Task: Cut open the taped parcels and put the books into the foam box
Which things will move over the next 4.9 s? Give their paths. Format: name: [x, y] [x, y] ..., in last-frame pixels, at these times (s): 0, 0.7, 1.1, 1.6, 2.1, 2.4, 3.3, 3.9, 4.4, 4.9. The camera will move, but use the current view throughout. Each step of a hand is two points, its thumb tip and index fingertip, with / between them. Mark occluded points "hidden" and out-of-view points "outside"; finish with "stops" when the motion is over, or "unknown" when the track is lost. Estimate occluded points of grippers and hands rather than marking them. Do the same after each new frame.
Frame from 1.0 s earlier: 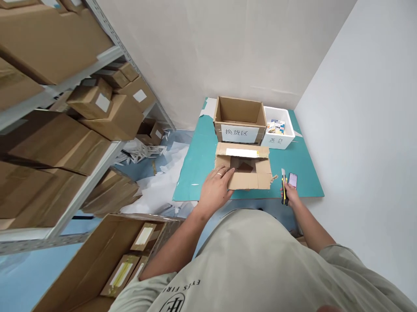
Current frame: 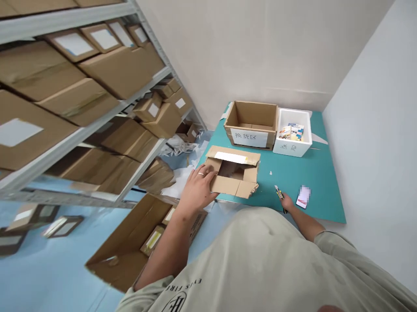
yellow and black utility knife: [286, 211] [281, 200] [276, 205] stops
cardboard box with flaps and white label: [233, 172] [233, 177] [235, 177] [236, 176] [232, 176] [231, 176] [237, 170] [243, 160] [241, 160] [233, 159]
left hand: [214, 191]/[219, 174] [225, 181]/[220, 174] [226, 176]/[224, 156] [222, 177]/[224, 150] [201, 158]/[206, 142] [205, 169]/[209, 168] [213, 166]/[216, 170] [221, 147]/[216, 136] unknown

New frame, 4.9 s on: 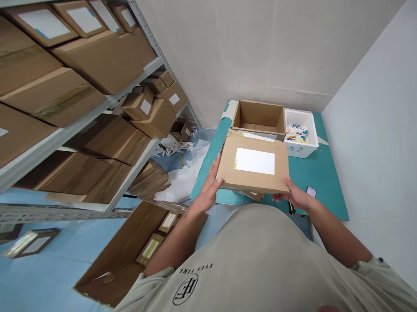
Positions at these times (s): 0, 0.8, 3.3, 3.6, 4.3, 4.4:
yellow and black utility knife: [291, 208] [291, 208] [297, 196] [285, 200] [267, 194] [264, 194]
cardboard box with flaps and white label: [254, 164] [255, 166] hidden [249, 166] [246, 167] [245, 166]
left hand: [218, 177]/[220, 154] [232, 159]/[237, 160] unknown
right hand: [283, 174]/[267, 189] [273, 169]/[266, 184] [292, 200]/[294, 205] [283, 205]/[285, 206] [274, 200]/[267, 190] [273, 198]/[264, 189]

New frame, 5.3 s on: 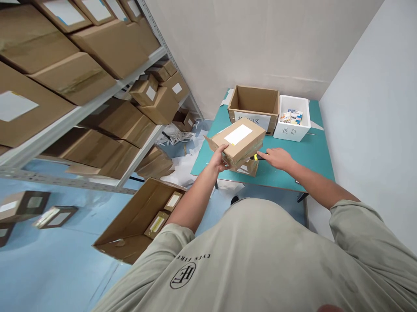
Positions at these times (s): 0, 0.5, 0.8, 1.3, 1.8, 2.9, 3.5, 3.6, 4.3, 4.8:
yellow and black utility knife: [259, 157] [276, 144] [276, 149] [271, 160] [264, 164] [272, 157] [270, 163] [270, 162] [265, 168] [260, 159]
cardboard box with flaps and white label: [238, 142] [239, 142] [237, 142] [231, 143] stops
left hand: [228, 145]/[226, 150] [228, 145]/[226, 151] [224, 142]/[223, 149] [217, 137]/[220, 142] [217, 135]/[218, 141] [216, 131]/[218, 137] [239, 154]/[237, 142] [242, 154]/[241, 142] [241, 157]/[247, 144] [242, 159]/[248, 143]
right hand: [267, 157]/[259, 152] [284, 146]/[279, 141] [284, 152]/[280, 146] [268, 161]/[268, 158] [261, 165]/[259, 164] [271, 161]/[270, 162] [269, 166]/[269, 168] [267, 166]/[269, 168] [267, 172]/[263, 165] [268, 163]/[258, 155]

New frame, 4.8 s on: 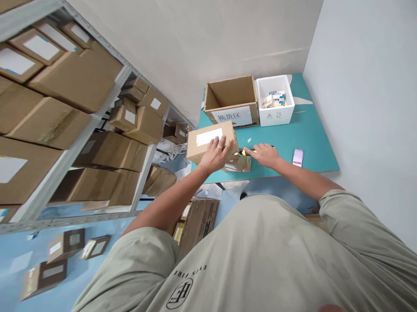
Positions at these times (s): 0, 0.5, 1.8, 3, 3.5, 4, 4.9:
yellow and black utility knife: [247, 153] [249, 149] [245, 154] [243, 155] [260, 162] [274, 164] [272, 164]
left hand: [229, 158]/[230, 140] [227, 158]/[231, 140] [229, 162]/[230, 158] [228, 160]/[232, 157] [229, 159]/[233, 158] [230, 164]/[231, 158] [188, 173]/[174, 161]
right hand: [255, 155]/[245, 149] [256, 151]/[245, 145] [250, 158]/[247, 154] [248, 161]/[248, 158] [262, 164]/[261, 162] [271, 162]/[272, 162] [257, 150]/[260, 145]

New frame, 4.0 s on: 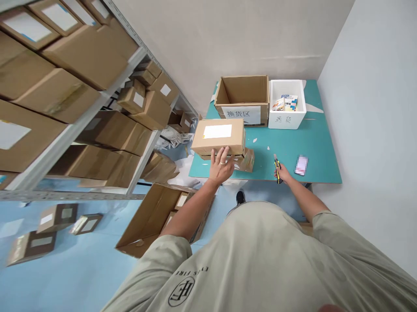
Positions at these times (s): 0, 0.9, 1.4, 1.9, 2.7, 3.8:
cardboard box with flaps and white label: [219, 138] [224, 139] [233, 139] [254, 129] [274, 134] [282, 134]
small parcel with white label: [242, 159] [242, 159] [242, 159] [242, 159] [242, 159] [244, 142]
left hand: [233, 163]/[236, 157] [191, 167]/[178, 152] [203, 134]/[217, 129] unknown
right hand: [274, 167]/[275, 166] [262, 152]/[265, 148] [257, 133]/[249, 137] [279, 131]/[271, 134] [296, 142]/[289, 143] [303, 145]/[298, 141]

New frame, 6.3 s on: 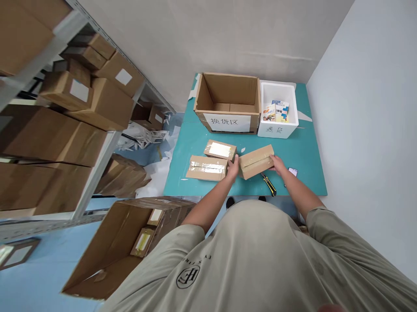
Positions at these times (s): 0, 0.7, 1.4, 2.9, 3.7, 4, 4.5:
yellow and black utility knife: [268, 184] [267, 179] [268, 184] [282, 173] [270, 186] [270, 186] [274, 189]
left hand: [242, 155]/[236, 155] [251, 173]/[245, 151] [243, 165]/[243, 155] [249, 167]/[254, 168] [253, 164]/[259, 163] [251, 167]/[261, 168] [250, 166]/[258, 167]
right hand: [269, 155]/[269, 156] [264, 190]/[266, 182] [270, 193]/[269, 189] [273, 167]/[273, 165] [262, 187]/[262, 177] [261, 186]/[262, 177] [265, 183]/[265, 175]

